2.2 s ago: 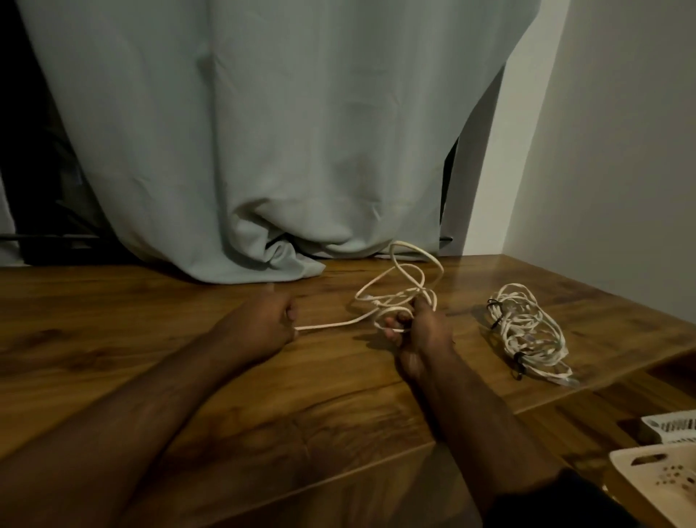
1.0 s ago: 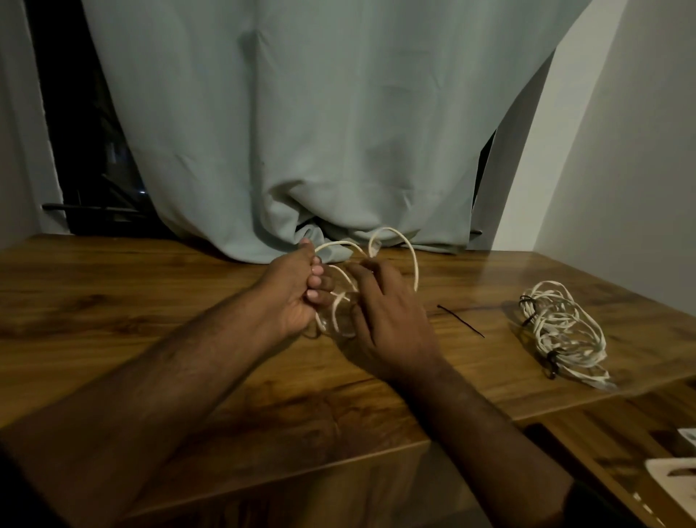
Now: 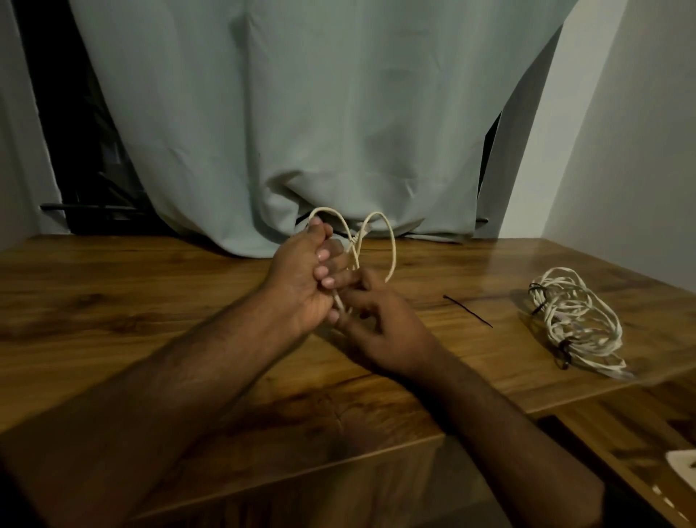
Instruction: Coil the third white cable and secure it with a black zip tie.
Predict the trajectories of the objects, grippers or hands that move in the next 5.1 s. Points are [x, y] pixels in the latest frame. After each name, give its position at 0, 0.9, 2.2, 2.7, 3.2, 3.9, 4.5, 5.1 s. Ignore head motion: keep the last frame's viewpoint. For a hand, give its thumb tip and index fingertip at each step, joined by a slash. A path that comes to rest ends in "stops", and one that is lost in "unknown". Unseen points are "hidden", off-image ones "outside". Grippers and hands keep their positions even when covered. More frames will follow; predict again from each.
white ethernet cable: [353, 248] [362, 311] [331, 301] [329, 291] [320, 275] [338, 284] [369, 243] [384, 292]
left hand: [321, 222]/[333, 230] [418, 285]/[443, 297] [401, 295]/[377, 323] unknown
right hand: [329, 312]/[325, 311] [379, 294]/[373, 290] [417, 249]/[416, 269] [348, 317]/[342, 316] [352, 330]/[345, 331] [396, 261]/[348, 293] [353, 311]/[344, 308] [331, 322]/[326, 291]

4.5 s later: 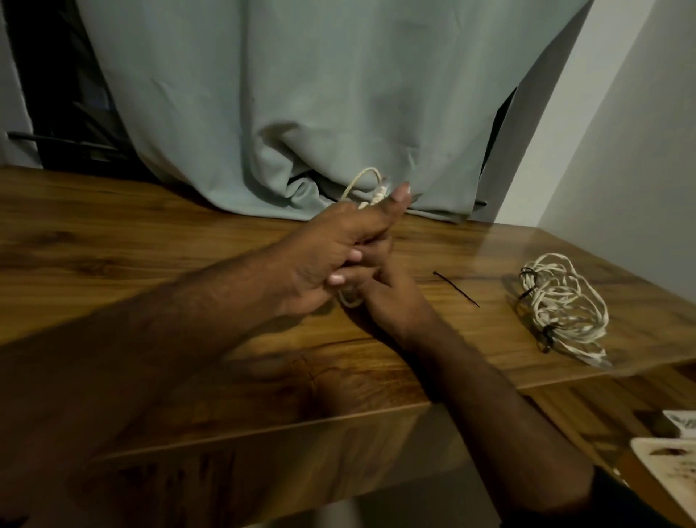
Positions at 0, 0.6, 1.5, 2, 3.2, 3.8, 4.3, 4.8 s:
white ethernet cable: [364, 201] [375, 256] [363, 255] [348, 225] [364, 254] [425, 268] [392, 245] [343, 223]
left hand: [406, 194]/[368, 240] [354, 171]/[320, 211] [366, 248]/[328, 257] [378, 205]/[381, 212] [328, 159]/[370, 212] [400, 249]/[370, 318] [372, 256]/[371, 249] [306, 140]/[266, 116]
right hand: [340, 275]/[332, 271] [316, 283]/[314, 250] [361, 240]/[359, 272] [301, 289]/[323, 306] [303, 284]/[317, 282] [350, 263]/[361, 253] [365, 257]/[373, 254] [339, 269]/[344, 262]

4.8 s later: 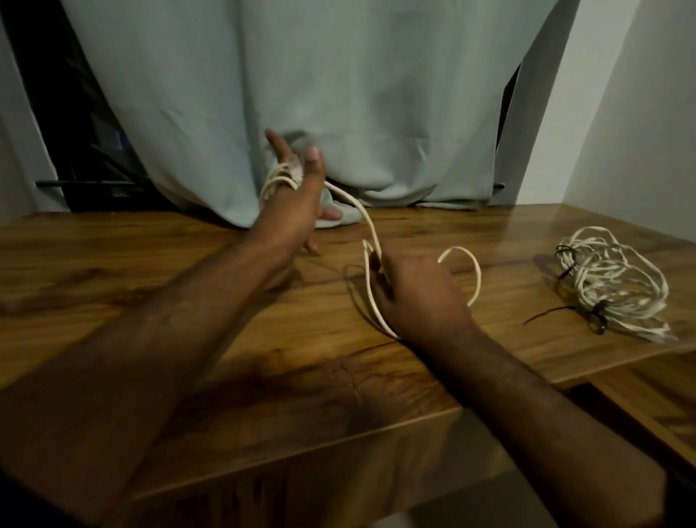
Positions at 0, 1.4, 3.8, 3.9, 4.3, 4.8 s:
white ethernet cable: [364, 223] [357, 191] [338, 219] [344, 218] [304, 227] [389, 253]
left hand: [318, 144]/[275, 127] [394, 194]/[406, 158] [348, 239]/[353, 248] [343, 223]/[349, 236] [283, 193]/[275, 200] [406, 262]/[420, 277]
right hand: [367, 271]/[370, 263] [361, 259]/[381, 272] unknown

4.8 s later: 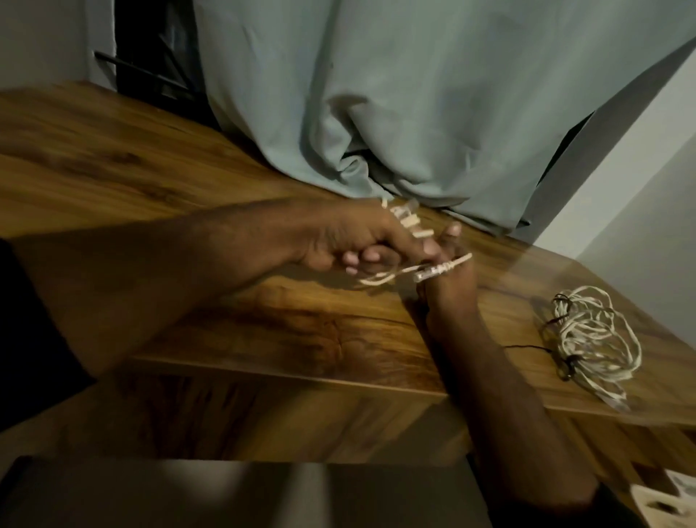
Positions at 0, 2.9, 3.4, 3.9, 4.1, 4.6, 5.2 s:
white ethernet cable: [408, 240] hidden hidden [378, 264] [390, 271] [387, 267] [473, 316]

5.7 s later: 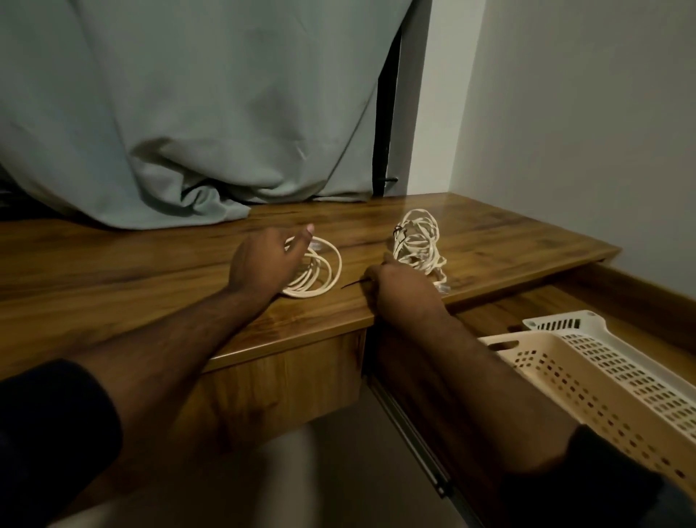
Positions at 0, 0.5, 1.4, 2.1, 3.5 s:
white ethernet cable: [311, 267] [312, 268] [321, 263] [330, 276] [332, 290]
black zip tie: [357, 282] [346, 284] [318, 273] hidden [335, 269]
left hand: [310, 223]/[301, 245] [309, 224]/[294, 258] [305, 218]/[298, 261] [330, 242]/[338, 263] [344, 246]/[352, 231]
right hand: [373, 287]/[368, 275] [368, 280]/[374, 276] [329, 275]/[329, 268] [346, 262]/[356, 256] [343, 243]/[345, 247]

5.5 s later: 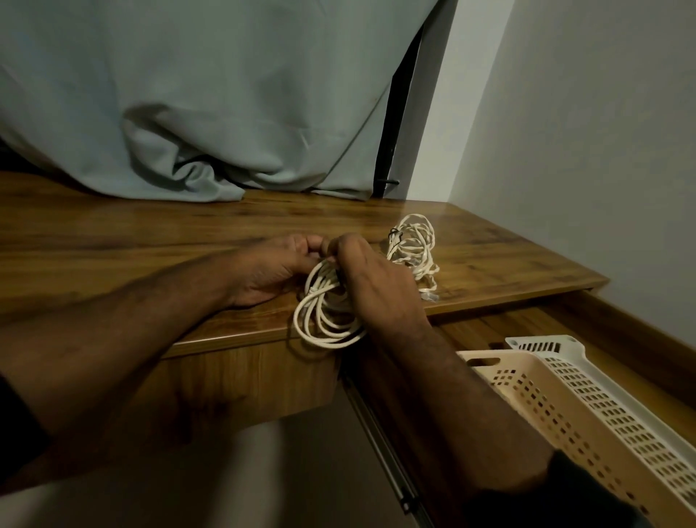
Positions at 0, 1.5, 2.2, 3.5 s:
white ethernet cable: [328, 305] [340, 282] [339, 280] [330, 260]
left hand: [344, 277]/[340, 271] [341, 262]/[334, 264] [337, 257]/[335, 259] [335, 244]/[331, 241]
right hand: [317, 283]/[333, 257] [346, 244]/[349, 239] [346, 245]/[348, 239] [337, 261]/[333, 252]

